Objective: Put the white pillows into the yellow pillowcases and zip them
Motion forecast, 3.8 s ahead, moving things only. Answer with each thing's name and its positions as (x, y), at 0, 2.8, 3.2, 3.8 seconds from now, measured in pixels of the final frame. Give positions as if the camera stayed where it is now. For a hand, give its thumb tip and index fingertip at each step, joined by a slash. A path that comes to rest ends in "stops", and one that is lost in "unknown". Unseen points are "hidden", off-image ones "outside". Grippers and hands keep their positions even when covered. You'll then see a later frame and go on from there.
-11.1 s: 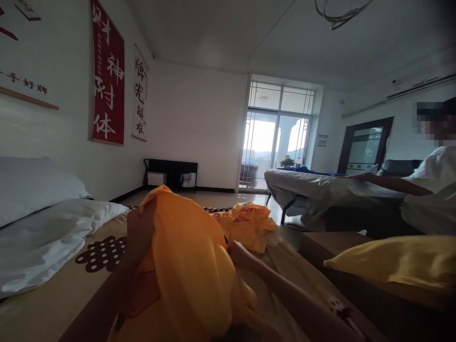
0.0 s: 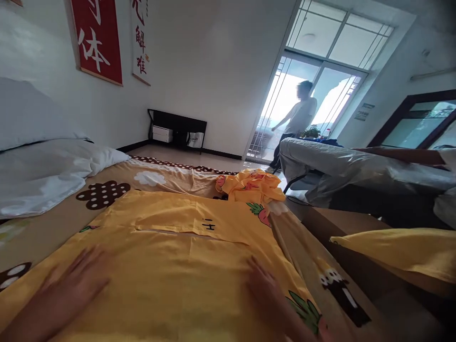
yellow printed pillowcase: (178, 266) (186, 240) (178, 244) (179, 255)
left hand: (122, 269)/(125, 245) (161, 203)/(164, 198) (166, 201)/(170, 194) (135, 207)/(138, 200)
right hand: (245, 281)/(242, 259) (233, 216)/(231, 210) unknown

